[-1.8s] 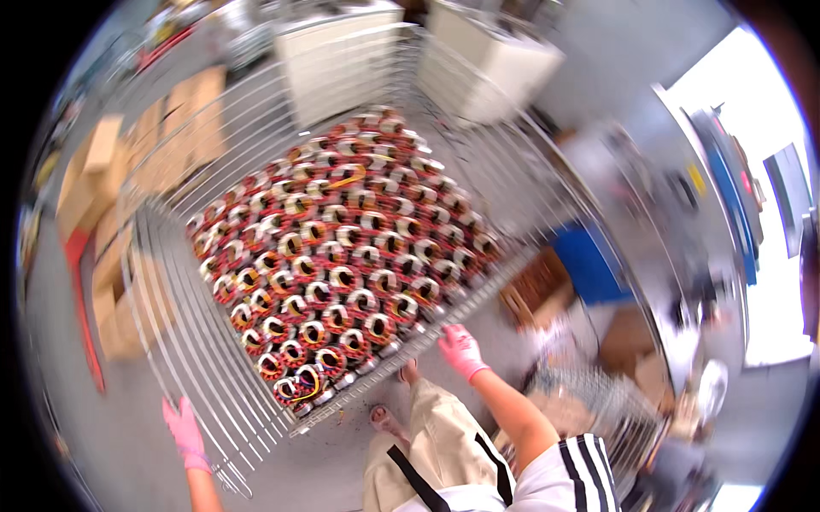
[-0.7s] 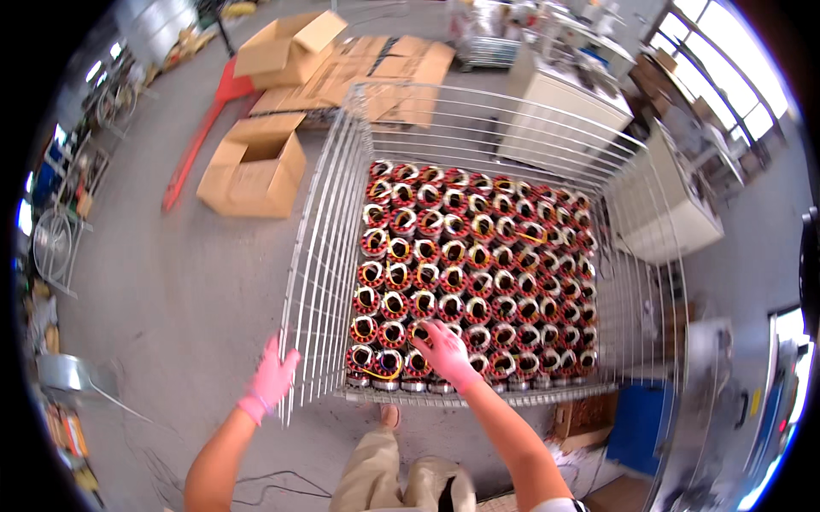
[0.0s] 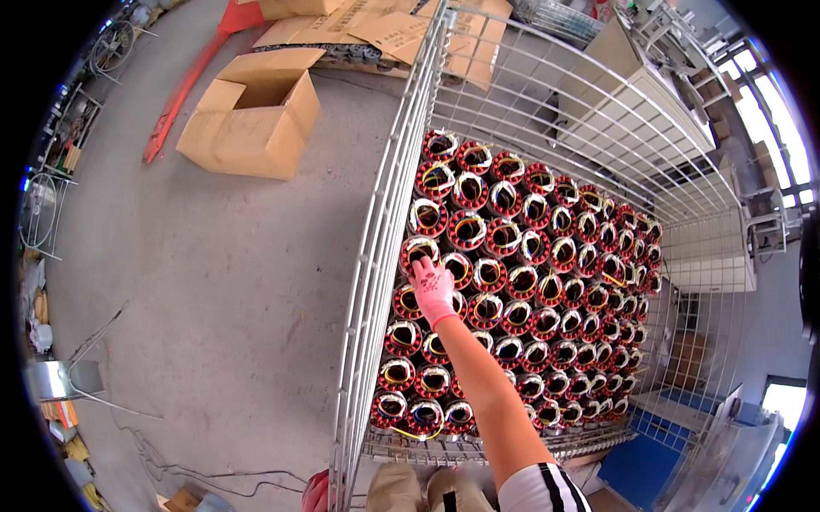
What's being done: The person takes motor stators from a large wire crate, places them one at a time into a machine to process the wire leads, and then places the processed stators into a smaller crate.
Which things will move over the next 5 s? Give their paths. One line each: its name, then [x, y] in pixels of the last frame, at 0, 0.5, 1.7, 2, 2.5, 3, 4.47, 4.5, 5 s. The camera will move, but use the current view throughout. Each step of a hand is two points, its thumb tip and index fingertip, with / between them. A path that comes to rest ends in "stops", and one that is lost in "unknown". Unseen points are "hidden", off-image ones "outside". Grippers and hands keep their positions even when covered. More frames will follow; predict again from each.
left hand: outside/[332, 482] outside/[322, 482] [315, 498]/[296, 452] outside/[344, 507] outside outside outside outside outside
right hand: [412, 278]/[418, 268] [410, 280]/[419, 271] [469, 384]/[479, 364] outside outside outside outside outside outside

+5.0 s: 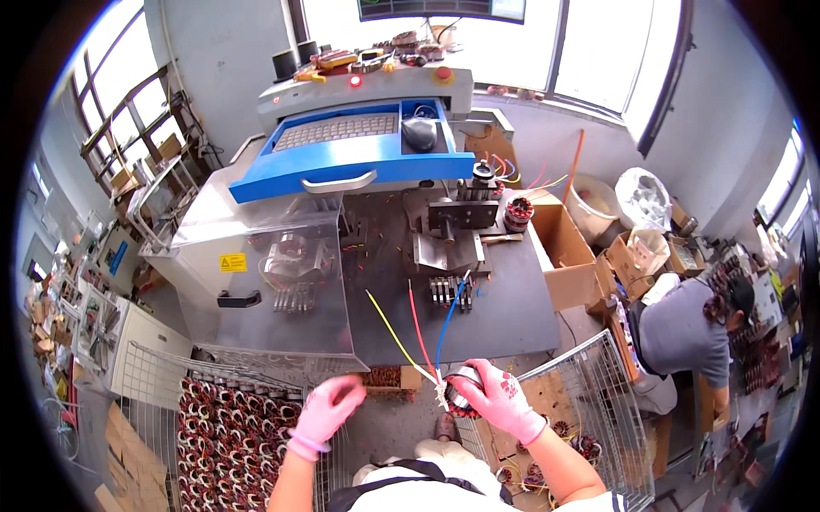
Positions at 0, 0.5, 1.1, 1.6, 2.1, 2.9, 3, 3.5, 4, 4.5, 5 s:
red-wound motor stator with three leads: [463, 393] [449, 280] [442, 232] stops
left hand: [360, 401]/[353, 386] [411, 323]/[412, 316] [431, 296]/[431, 289] [449, 334]/[448, 311] [447, 320]/[443, 300] [444, 334]/[441, 308] [442, 337]/[441, 313] [442, 331]/[442, 309] [411, 248]/[423, 246] [444, 337]/[437, 311] [442, 337]/[436, 313]
right hand: [459, 384]/[469, 366] [445, 283]/[453, 265] [443, 244]/[450, 234] [447, 271]/[450, 271] [442, 279]/[447, 277] [440, 271]/[446, 271] [440, 271]/[445, 268] [437, 274]/[443, 270] [430, 252]/[427, 268] [439, 273]/[442, 269] [432, 282]/[439, 277]

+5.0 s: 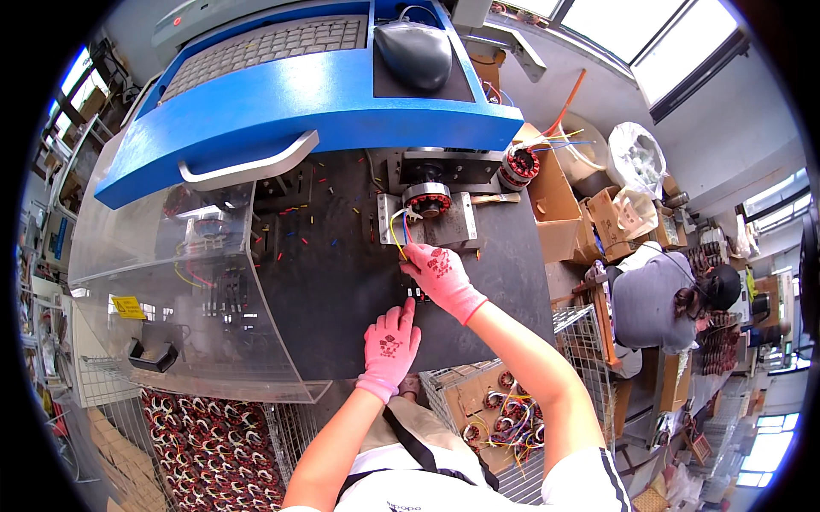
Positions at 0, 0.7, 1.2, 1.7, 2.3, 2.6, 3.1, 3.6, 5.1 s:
red-wound motor stator with three leads: [209, 232] [209, 232] [209, 232] [209, 232] [209, 232] [209, 232] [218, 230] [247, 472] outside
clear sliding safety cover with yellow label: [173, 307] [173, 307] [170, 300] [399, 275] [393, 324] stops
left hand: [415, 332]/[407, 302] [413, 388]/[405, 360] [379, 423]/[377, 394] [261, 406]/[249, 390] [232, 330]/[220, 307] [247, 330]/[240, 313] [240, 328]/[227, 304] [218, 460]/[246, 423] outside
right hand: [402, 265]/[411, 257] [448, 205]/[451, 175] [296, 396]/[292, 384] [547, 335]/[529, 340] [558, 304]/[572, 282] [195, 292]/[199, 258] [225, 232]/[223, 208] [217, 416]/[220, 409] outside

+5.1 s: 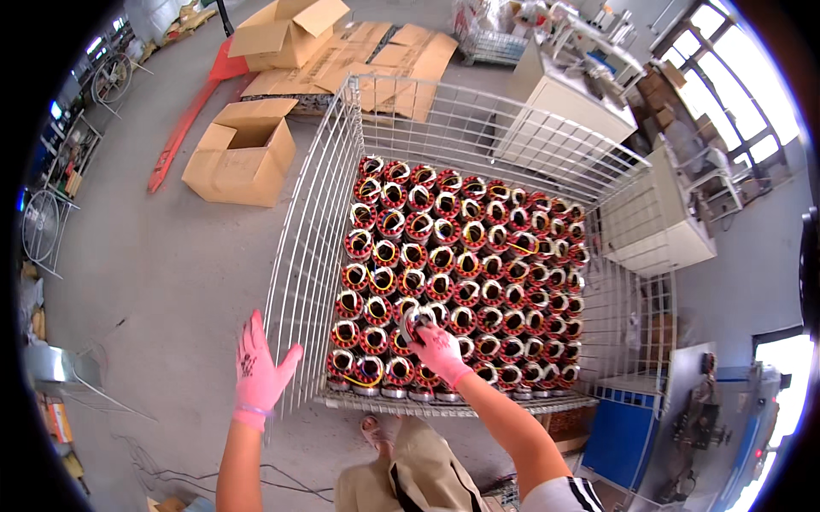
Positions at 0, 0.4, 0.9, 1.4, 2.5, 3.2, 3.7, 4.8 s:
red-wound motor stator with three leads: [418, 325] [395, 248] [393, 249] [394, 249] hidden hidden hidden hidden
left hand: [289, 347]/[251, 311] [278, 357]/[252, 321] [290, 352]/[261, 329] [282, 337]/[262, 301] outside outside outside [615, 459]/[611, 450]
right hand: [408, 344]/[417, 335] [383, 265]/[392, 261] [378, 267]/[388, 262] [411, 325]/[415, 319] outside outside outside outside

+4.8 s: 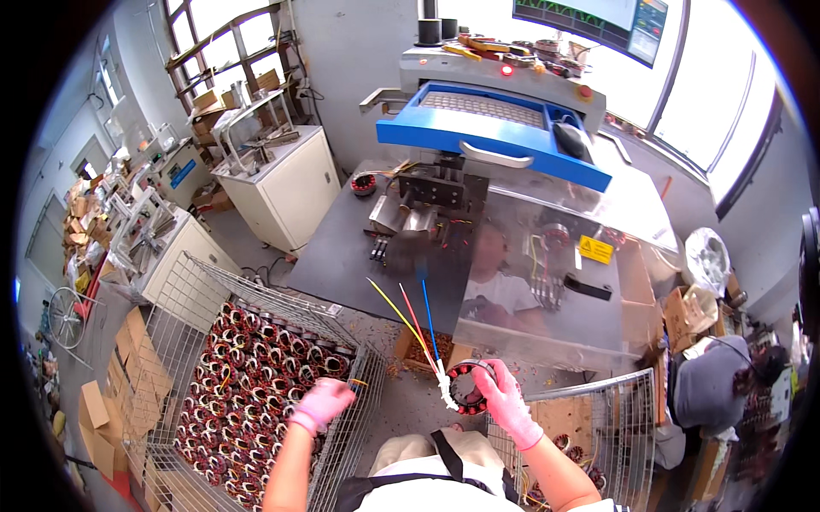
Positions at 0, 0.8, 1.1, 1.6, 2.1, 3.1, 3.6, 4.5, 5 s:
red-wound motor stator with three leads: [468, 387] [389, 251] [398, 204] stops
left hand: [350, 391]/[347, 388] [336, 276]/[341, 275] [361, 253]/[364, 249] [376, 250]/[376, 241] [384, 293]/[387, 272] [377, 281]/[376, 255] [377, 294]/[380, 273] [375, 282]/[373, 255] [373, 290]/[371, 266]
right hand: [476, 371]/[477, 367] [397, 259]/[409, 249] [403, 216]/[411, 199] [372, 228]/[371, 241] [391, 238]/[397, 236] [387, 229]/[391, 232] [384, 236]/[390, 235] [383, 232]/[388, 235] [376, 240]/[382, 237]

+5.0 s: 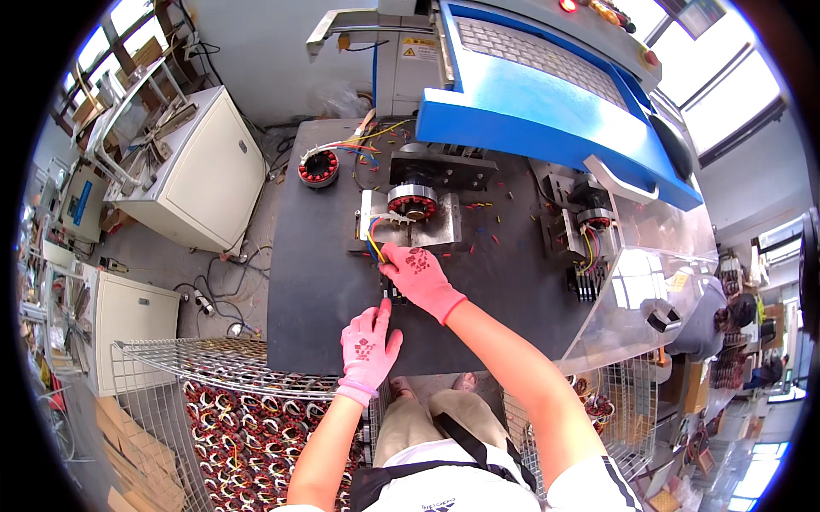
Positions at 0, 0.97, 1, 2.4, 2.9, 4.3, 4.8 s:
clear sliding safety cover with yellow label: [644, 297] [644, 297] [644, 297] [458, 313] [480, 266] stops
left hand: [396, 334]/[382, 302] [374, 306]/[357, 298] [373, 305]/[356, 297] [479, 436]/[481, 424] [552, 326]/[568, 310] [497, 291]/[504, 271] [490, 301]/[495, 270]
right hand: [382, 267]/[388, 259] [653, 333]/[663, 329] [649, 333]/[659, 329] [527, 362]/[521, 358] [566, 379]/[555, 371] [489, 474]/[493, 466] [484, 470]/[483, 469]

